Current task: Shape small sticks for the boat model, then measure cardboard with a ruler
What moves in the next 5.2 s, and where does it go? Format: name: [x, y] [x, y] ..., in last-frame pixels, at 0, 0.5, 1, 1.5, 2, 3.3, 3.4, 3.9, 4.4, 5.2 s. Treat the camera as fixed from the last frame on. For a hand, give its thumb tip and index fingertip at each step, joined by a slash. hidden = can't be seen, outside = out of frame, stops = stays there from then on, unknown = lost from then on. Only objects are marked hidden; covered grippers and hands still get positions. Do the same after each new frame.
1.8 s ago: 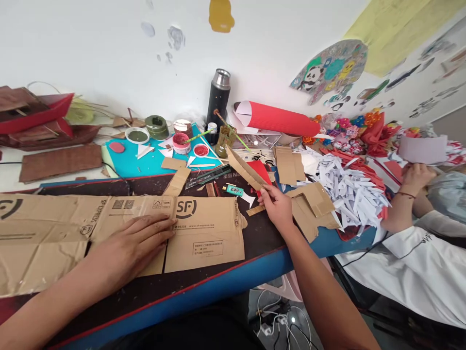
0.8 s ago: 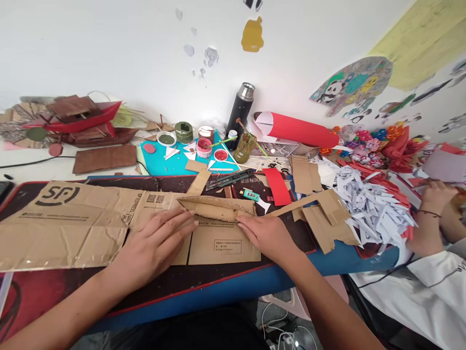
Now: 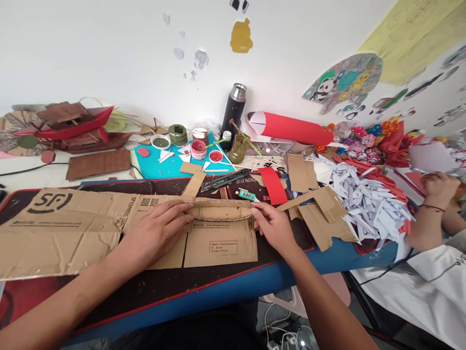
cardboard boat hull: [221, 212] [219, 212] [221, 213] [221, 214] [221, 215] [219, 213] [219, 213] [219, 213] [219, 213] [188, 199]
left hand: [184, 225]/[196, 219] [184, 215]/[190, 205] [184, 214]/[190, 208] [185, 214]/[188, 209] [185, 214]/[188, 210] [186, 214]/[190, 202] [186, 213]/[190, 200] [187, 211]/[191, 203] [188, 212]/[190, 205] [151, 199]/[152, 193]

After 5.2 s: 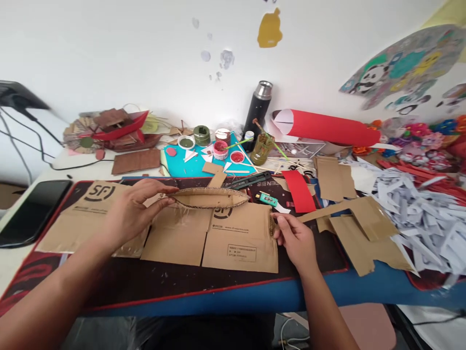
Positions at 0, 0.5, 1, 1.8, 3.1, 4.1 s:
cardboard boat hull: [209, 198] [178, 193] [169, 183] stops
left hand: [176, 196]/[176, 191] [138, 194]/[140, 190] [132, 181]/[134, 173] [212, 277]/[223, 246] [239, 196]/[246, 196] [238, 280]/[258, 244]
right hand: [279, 215]/[270, 216] [276, 216]/[269, 217] [267, 222]/[260, 222] [247, 211]/[249, 211] [254, 202]/[254, 204] [261, 201]/[256, 205]

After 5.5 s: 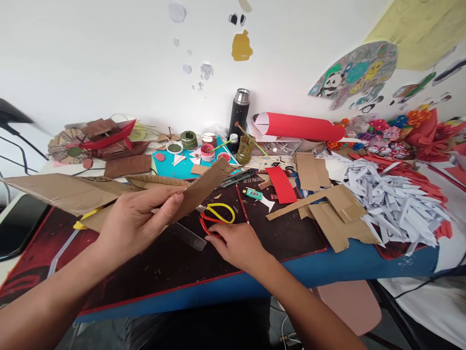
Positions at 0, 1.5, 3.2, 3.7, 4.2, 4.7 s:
flattened SF cardboard box: [120, 197] [129, 244] [153, 253] [230, 216] [239, 216] [233, 215]
clear plastic ruler: [186, 235] [273, 258] [287, 191] [364, 195] [374, 187] [360, 174]
left hand: [181, 195]/[187, 193] [231, 261]/[230, 240] [240, 271]/[238, 249] [236, 246]/[233, 233] [222, 250]/[224, 232] [208, 248]/[220, 234]
right hand: [208, 237]/[209, 235] [262, 237]/[263, 246] [260, 214]/[271, 221] [323, 210]/[331, 218] [329, 201]/[333, 206] [320, 201]/[325, 207]

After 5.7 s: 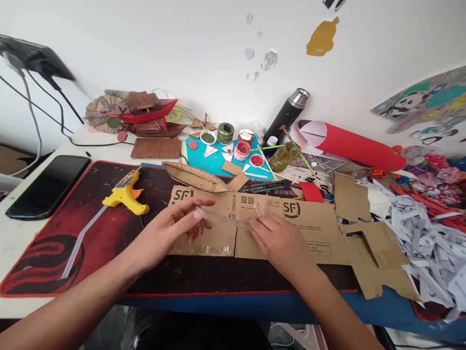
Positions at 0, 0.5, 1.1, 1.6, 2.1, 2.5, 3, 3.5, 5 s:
clear plastic ruler: [224, 220] [220, 230] [215, 218] [206, 209] [208, 210] [207, 209] stops
left hand: [206, 210]/[213, 202] [200, 226]/[197, 228] [186, 208]/[187, 208] [185, 233]/[197, 218] [187, 228]/[193, 213] [187, 228]/[191, 211] [186, 227]/[192, 211] [186, 228]/[192, 210] [186, 226]/[194, 205]
right hand: [255, 227]/[249, 222] [253, 229]/[251, 224] [245, 227]/[246, 215] [234, 219]/[237, 208] [236, 216]/[237, 207] [237, 213]/[237, 206] [236, 213]/[237, 206] [236, 213]/[236, 206] [239, 210]/[236, 207]

